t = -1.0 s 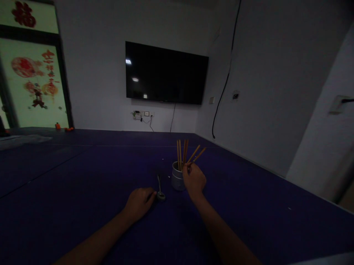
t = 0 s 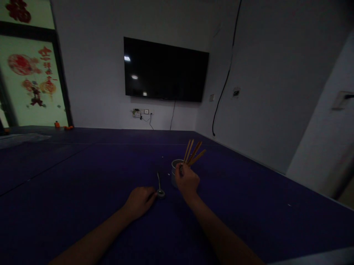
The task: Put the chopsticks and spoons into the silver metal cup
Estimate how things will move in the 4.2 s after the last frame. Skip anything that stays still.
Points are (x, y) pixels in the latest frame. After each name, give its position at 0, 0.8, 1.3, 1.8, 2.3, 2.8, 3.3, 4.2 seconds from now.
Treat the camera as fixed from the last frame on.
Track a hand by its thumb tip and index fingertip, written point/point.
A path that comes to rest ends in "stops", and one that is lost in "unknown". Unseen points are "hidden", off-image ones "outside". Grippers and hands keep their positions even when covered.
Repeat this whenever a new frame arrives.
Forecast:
metal spoon: (160, 188) (160, 188) (160, 188) (160, 188) (158, 181) (159, 182) (158, 182) (155, 182)
right hand: (179, 166)/(178, 166) (178, 166)/(179, 163) (178, 167)/(181, 161) (155, 188)/(155, 184) (155, 186)/(155, 185) (158, 190)/(159, 189) stops

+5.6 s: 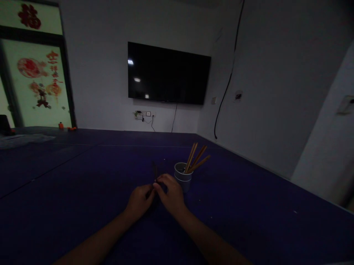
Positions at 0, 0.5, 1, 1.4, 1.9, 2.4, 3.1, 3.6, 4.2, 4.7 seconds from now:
metal spoon: (155, 176) (175, 168) (192, 163) (189, 166) (187, 168) (186, 168) hidden hidden hidden hidden
left hand: (156, 188)/(155, 196) (157, 189)/(154, 193) (160, 192)/(155, 200) (160, 193)/(155, 201) (160, 193)/(155, 202) (160, 194)/(156, 202) (156, 197)/(156, 199) (154, 198)/(154, 201) stops
right hand: (156, 183)/(155, 183) (179, 179)/(173, 178) (190, 162)/(186, 165) (190, 162)/(188, 165) (192, 162)/(189, 164) (192, 163)/(188, 165) (148, 197)/(152, 197) (148, 197)/(153, 201) stops

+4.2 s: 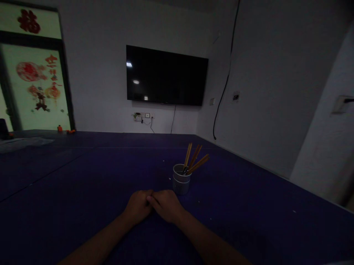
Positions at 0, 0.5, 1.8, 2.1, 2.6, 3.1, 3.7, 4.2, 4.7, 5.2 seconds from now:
silver metal cup: (181, 179) (181, 179) (181, 179) (181, 179) (181, 179) (181, 179) (181, 179) (181, 179) (181, 174) (170, 176)
bunch of wooden chopsticks: (194, 159) (194, 159) (194, 159) (194, 159) (194, 159) (194, 159) (194, 159) (194, 159) (191, 158) (183, 158)
left hand: (152, 200)/(152, 204) (152, 201)/(152, 204) (151, 204)/(152, 207) (151, 204)/(152, 206) (151, 204)/(152, 207) (151, 204)/(152, 207) (155, 198)/(154, 202) (157, 197)/(153, 204) (157, 198)/(154, 204) (157, 196)/(156, 193)
right hand: (148, 199)/(151, 204) (147, 199)/(152, 203) (147, 199)/(153, 206) (148, 199)/(153, 205) (147, 199)/(153, 205) (147, 200)/(152, 205) (154, 188)/(156, 195) (171, 176)/(174, 168) (176, 174)/(179, 176) (170, 175)/(173, 175)

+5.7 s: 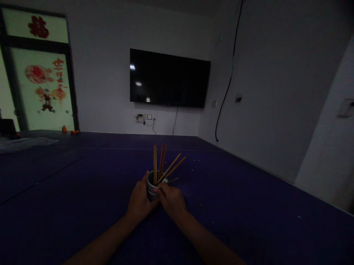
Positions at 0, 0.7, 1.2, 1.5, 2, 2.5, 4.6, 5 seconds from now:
silver metal cup: (155, 185) (152, 189) (152, 191) (150, 191) (149, 191) (148, 191) (150, 188) (150, 188)
bunch of wooden chopsticks: (163, 166) (155, 164) (158, 161) (162, 161) (159, 162) (151, 162) (107, 188) (99, 195)
bunch of white and metal spoons: (166, 181) (161, 178) stops
left hand: (159, 197)/(149, 172) (150, 181)/(142, 167) (165, 168)/(158, 157) (171, 172)/(167, 157) (167, 165)/(166, 163) (158, 155)/(156, 158) (115, 180)/(112, 182) (134, 160)/(131, 157)
right hand: (155, 189)/(156, 190) (157, 190)/(151, 184) (156, 189)/(151, 186) stops

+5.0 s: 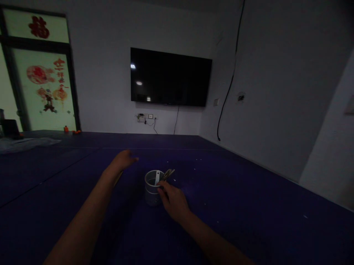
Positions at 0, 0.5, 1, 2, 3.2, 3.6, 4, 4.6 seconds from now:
bunch of white and metal spoons: (162, 177) (168, 176) (166, 176) (164, 174) (159, 174) (161, 175) (163, 171) (149, 152)
left hand: (137, 160)/(133, 157) (169, 174)/(170, 169) (167, 182)/(174, 175) (164, 174)/(165, 178) (158, 175)/(159, 178) (160, 176)/(160, 180) (162, 178)/(160, 183) (145, 142)/(145, 147)

